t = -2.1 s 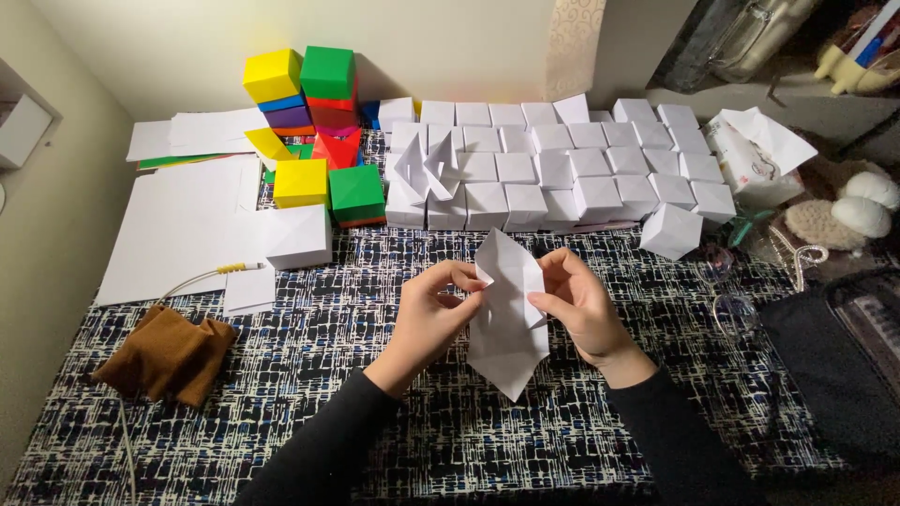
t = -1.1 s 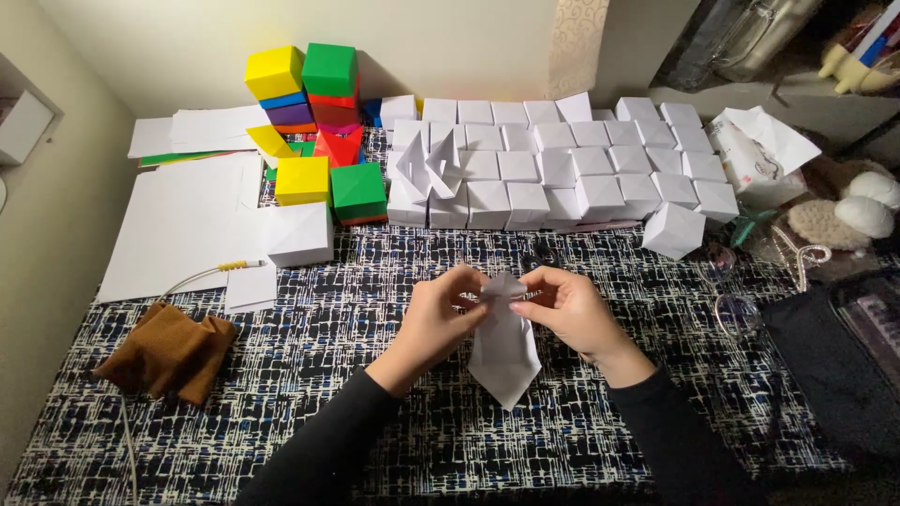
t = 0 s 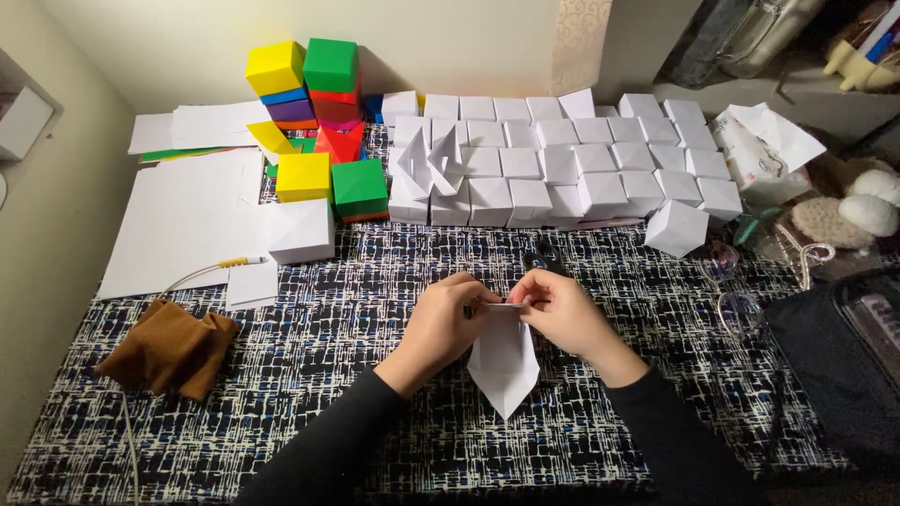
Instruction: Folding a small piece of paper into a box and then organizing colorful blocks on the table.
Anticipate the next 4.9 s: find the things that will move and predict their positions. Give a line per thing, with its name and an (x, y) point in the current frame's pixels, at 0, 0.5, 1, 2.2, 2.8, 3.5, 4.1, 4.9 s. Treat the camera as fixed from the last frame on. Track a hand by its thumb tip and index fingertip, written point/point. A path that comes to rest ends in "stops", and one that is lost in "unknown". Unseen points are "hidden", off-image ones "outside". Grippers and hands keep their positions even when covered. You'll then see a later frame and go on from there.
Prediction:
white origami paper box: (503, 358) (507, 358) (507, 359) (504, 295) stops
left hand: (485, 312)/(495, 304) (480, 318)/(488, 305) (477, 317)/(488, 306) (487, 325)/(476, 327) (483, 331)/(474, 325) (497, 336)/(481, 337) (484, 332)/(471, 328) (480, 338)/(476, 328)
right hand: (518, 314)/(512, 300) (532, 313)/(519, 304) (534, 323)/(518, 310) (501, 334)/(520, 334) (506, 343)/(521, 338) (505, 336)/(515, 337) (506, 341)/(517, 340) (507, 343)/(514, 339)

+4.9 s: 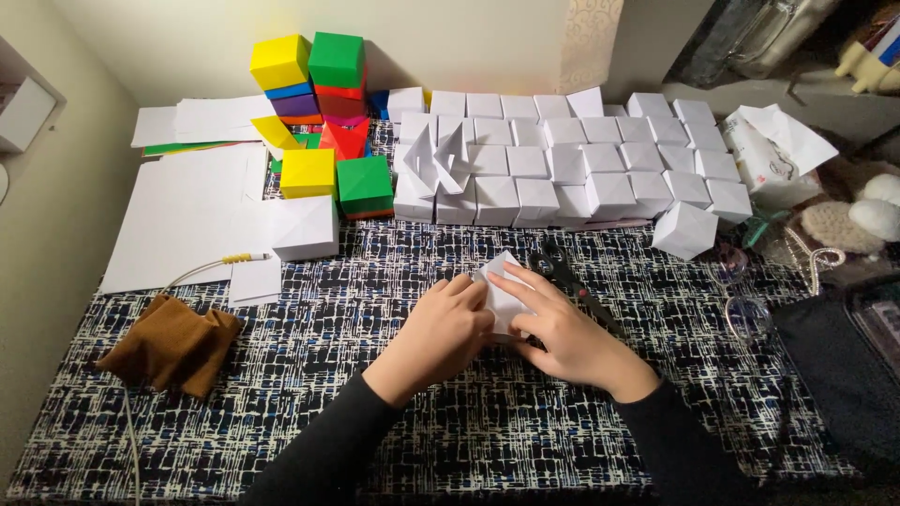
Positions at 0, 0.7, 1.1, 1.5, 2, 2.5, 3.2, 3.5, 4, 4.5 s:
white origami paper box: (503, 298) (508, 298) (508, 299) (507, 301) (503, 301) (503, 303) (504, 302) (504, 311) (506, 327) (508, 329)
left hand: (484, 339)/(480, 328) (495, 340)/(487, 336) (496, 339)/(484, 338) (491, 340)/(480, 338) (499, 341)/(480, 324) (482, 313)/(472, 300) (483, 307)/(485, 295) (492, 307)/(484, 293) (494, 313)/(494, 306) (493, 318)/(492, 310)
right hand: (511, 345)/(519, 340) (518, 341)/(519, 342) (519, 340)/(523, 343) (522, 338)/(525, 340) (518, 322)/(524, 311) (527, 304)/(528, 292) (524, 303)/(532, 287) (518, 309)/(528, 275) (515, 310)/(513, 306) (515, 311)/(512, 309)

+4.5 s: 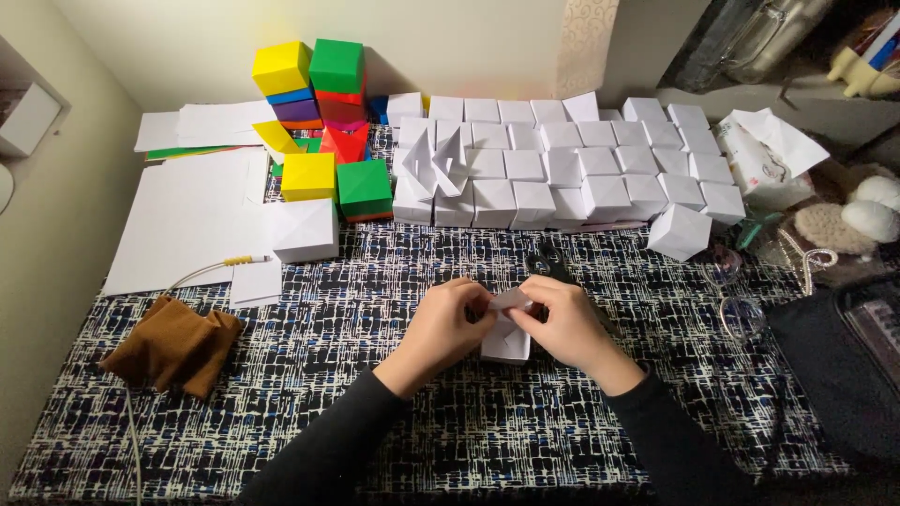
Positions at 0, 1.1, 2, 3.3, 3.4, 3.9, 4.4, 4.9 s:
white origami paper box: (506, 329) (506, 332) (508, 331) (510, 309) (509, 308) (507, 289) (505, 284) (506, 282)
right hand: (513, 311)/(510, 309) (521, 319)/(515, 310) (520, 316)/(518, 313) (512, 338)/(522, 333) (512, 333)/(524, 330) (514, 308)/(517, 310) (514, 304)/(511, 309) (518, 300)/(520, 301)

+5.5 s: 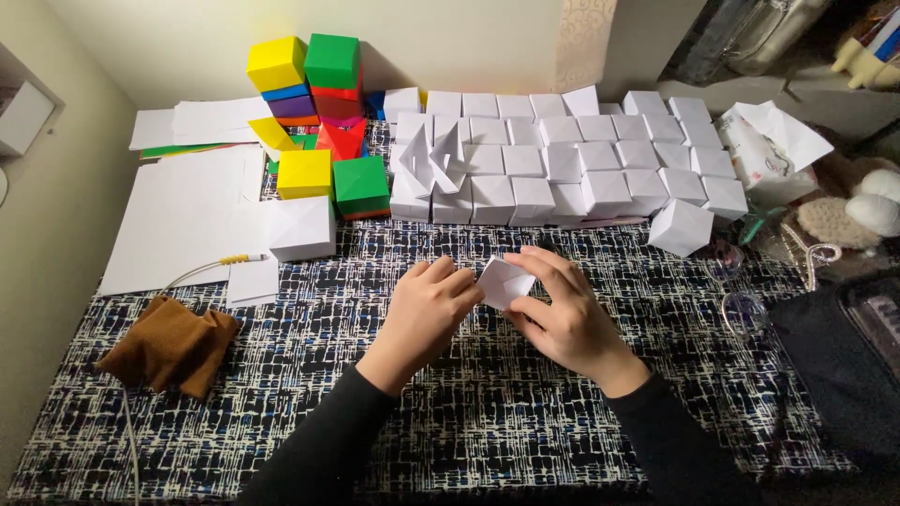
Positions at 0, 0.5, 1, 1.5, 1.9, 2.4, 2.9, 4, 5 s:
white origami paper box: (505, 284) (514, 306) (505, 320) stops
left hand: (474, 287)/(471, 298) (481, 337)/(497, 294) (500, 365)/(503, 297) (509, 362)/(508, 295) (515, 364)/(506, 294) (514, 356)/(505, 295) (506, 360)/(504, 295) (507, 358)/(503, 291) (499, 362)/(492, 296)
right hand: (507, 305)/(517, 308) (495, 321)/(508, 319) (486, 348)/(508, 326) (486, 356)/(506, 330) (480, 365)/(502, 335) (485, 358)/(511, 325) (486, 352)/(514, 316) (486, 349)/(513, 312) (483, 349)/(511, 308)

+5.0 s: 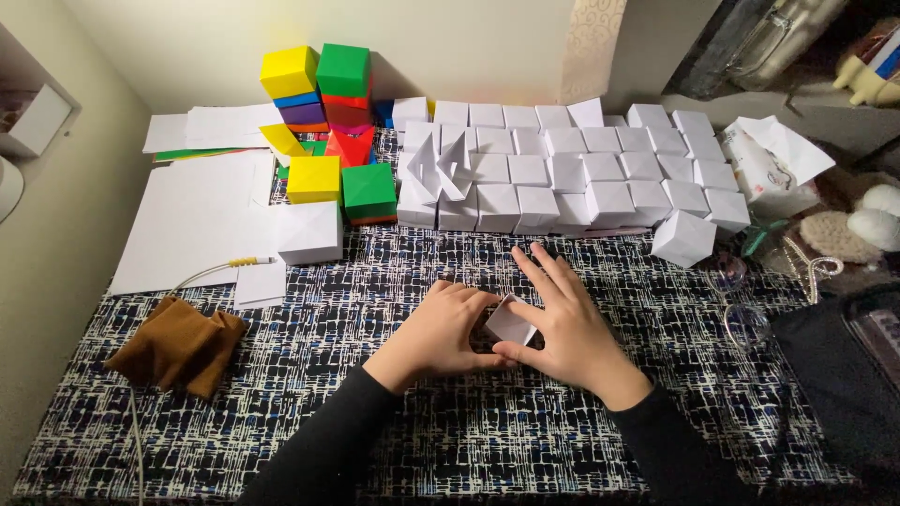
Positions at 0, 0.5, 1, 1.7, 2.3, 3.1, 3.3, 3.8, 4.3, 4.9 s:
white origami paper box: (512, 325) (512, 324) (521, 322) (501, 336) stops
left hand: (505, 367)/(498, 301) (502, 373)/(510, 285) (500, 384)/(482, 331) (485, 369)/(491, 312) (482, 367)/(485, 318) (485, 368)/(484, 323) (487, 369)/(484, 325) (483, 367)/(489, 313) stops
right hand: (489, 354)/(516, 314) (488, 353)/(514, 322) (500, 348)/(511, 332) (491, 365)/(504, 335) (478, 398)/(494, 354) (479, 384)/(497, 345) (479, 399)/(492, 353) (483, 368)/(503, 331) (478, 406)/(488, 356) (478, 385)/(496, 341)

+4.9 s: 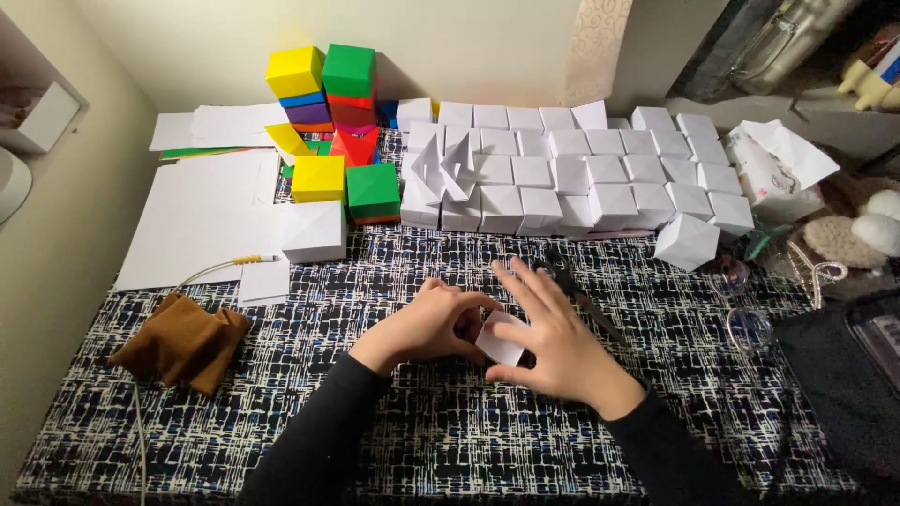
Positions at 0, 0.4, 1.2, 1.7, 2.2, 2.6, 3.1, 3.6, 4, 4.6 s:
left hand: (487, 365)/(490, 319) (488, 367)/(487, 323) (481, 384)/(461, 335) (492, 341)/(491, 307) (484, 367)/(487, 322) (501, 367)/(494, 308) (488, 369)/(487, 315) (493, 358)/(491, 316) stops
right hand: (479, 385)/(498, 341) (478, 397)/(492, 351) (526, 344)/(500, 338) (519, 331)/(526, 310) (505, 363)/(515, 335) (502, 383)/(510, 321) (521, 367)/(521, 318) (520, 366)/(519, 320) stops

